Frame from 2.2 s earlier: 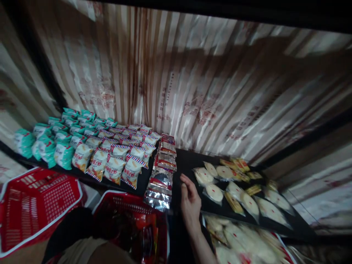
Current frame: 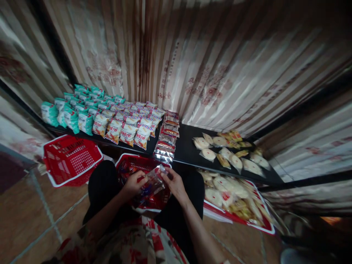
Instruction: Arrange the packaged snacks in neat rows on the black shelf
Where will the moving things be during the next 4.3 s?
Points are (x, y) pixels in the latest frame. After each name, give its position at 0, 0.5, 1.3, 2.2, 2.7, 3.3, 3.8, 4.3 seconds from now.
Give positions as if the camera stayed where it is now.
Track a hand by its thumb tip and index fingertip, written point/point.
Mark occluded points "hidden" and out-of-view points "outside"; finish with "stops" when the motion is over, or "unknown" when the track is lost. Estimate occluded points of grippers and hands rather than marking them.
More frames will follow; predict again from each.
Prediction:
red and silver snack packet: (156, 179) (153, 180) (154, 167) (184, 127) (176, 120) (173, 118) stops
left hand: (147, 178)/(145, 180) (146, 172)/(147, 169) (153, 158)/(139, 147) (178, 136)/(182, 128) (176, 124)/(179, 123) (174, 120)/(176, 120) stops
right hand: (161, 173)/(160, 169) (166, 181)/(163, 179) (163, 198)/(159, 180) (189, 128)/(188, 128) (181, 119)/(179, 120) (177, 117)/(176, 118) stops

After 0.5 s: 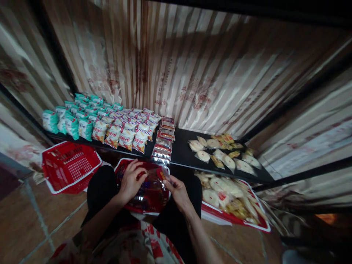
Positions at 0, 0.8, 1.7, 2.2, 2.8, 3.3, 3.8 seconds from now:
red and silver snack packet: (151, 180) (152, 168) (179, 130) (171, 125) (169, 122) stops
left hand: (145, 173)/(145, 171) (151, 159)/(138, 149) (173, 139)/(177, 131) (171, 128)/(174, 127) (169, 125)/(172, 125) stops
right hand: (163, 180)/(161, 179) (161, 195)/(157, 179) (183, 131)/(183, 132) (176, 124)/(175, 124) (173, 122)/(171, 122) stops

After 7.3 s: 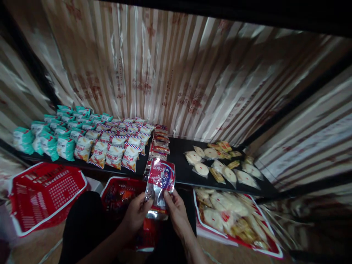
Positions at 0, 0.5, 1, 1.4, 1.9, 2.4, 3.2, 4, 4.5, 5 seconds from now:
red and silver snack packet: (159, 188) (170, 153) (164, 138) (162, 136) (162, 136) (162, 131) stops
left hand: (154, 199)/(156, 199) (165, 164)/(160, 152) (165, 138)/(163, 136) (163, 139)/(162, 136) (163, 140)/(162, 137) (162, 141)/(163, 139) (162, 142)/(163, 140) (160, 156)/(163, 153) (128, 223)/(132, 218) (133, 229)/(133, 226)
right hand: (166, 192)/(162, 188) (177, 158)/(182, 152) (171, 133)/(170, 132) (168, 134)/(167, 134) (164, 134)/(163, 134) (157, 130)/(158, 128) (155, 132)/(156, 129) (164, 141)/(162, 138) (135, 220)/(132, 219) (130, 238)/(129, 237)

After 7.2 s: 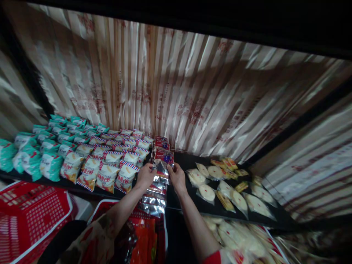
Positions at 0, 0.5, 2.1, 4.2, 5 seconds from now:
red and silver snack packet: (162, 166) (161, 160) (160, 159) (161, 155) (161, 155)
left hand: (154, 170)/(155, 168) (155, 167)/(154, 166) (159, 173)/(163, 171) outside (123, 226)/(126, 206)
right hand: (169, 164)/(169, 164) (167, 163)/(167, 160) (167, 165)/(168, 160) outside/(124, 241) (155, 247)/(151, 240)

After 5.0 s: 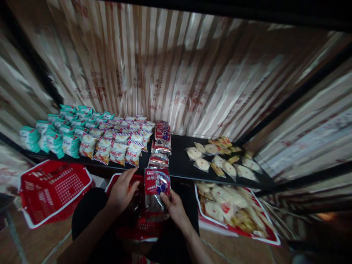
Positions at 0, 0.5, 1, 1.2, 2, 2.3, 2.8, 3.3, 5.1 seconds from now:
red and silver snack packet: (157, 193) (163, 186) (168, 156) (164, 150) (162, 150) stops
left hand: (137, 181)/(138, 169) (159, 198)/(160, 201) (159, 162)/(159, 154) (156, 154)/(157, 147) (157, 155)/(151, 148) (157, 153)/(154, 148) (157, 154)/(153, 148) (143, 171)/(147, 167) unknown
right hand: (161, 193)/(158, 192) (169, 193)/(168, 186) (173, 162)/(177, 155) (170, 153)/(173, 148) (168, 152)/(172, 148) (168, 148)/(172, 145) (169, 148)/(175, 146) (176, 175)/(175, 171) (139, 197)/(136, 198)

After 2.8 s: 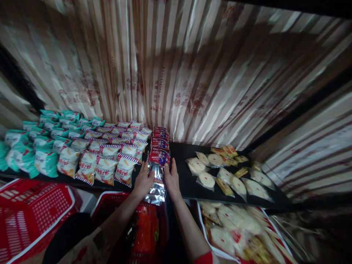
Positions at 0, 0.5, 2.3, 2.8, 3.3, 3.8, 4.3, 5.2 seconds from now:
red and silver snack packet: hidden hidden (125, 226) (117, 232) (123, 237) (133, 244) (171, 235) (162, 156)
left hand: (152, 171)/(147, 162) (134, 197)/(140, 189) unknown
right hand: (167, 164)/(173, 159) (176, 201)/(174, 194) (130, 222)/(127, 223) (121, 254)/(112, 248) outside (142, 262)/(142, 249) (183, 250)/(181, 235) (170, 160)/(173, 153)

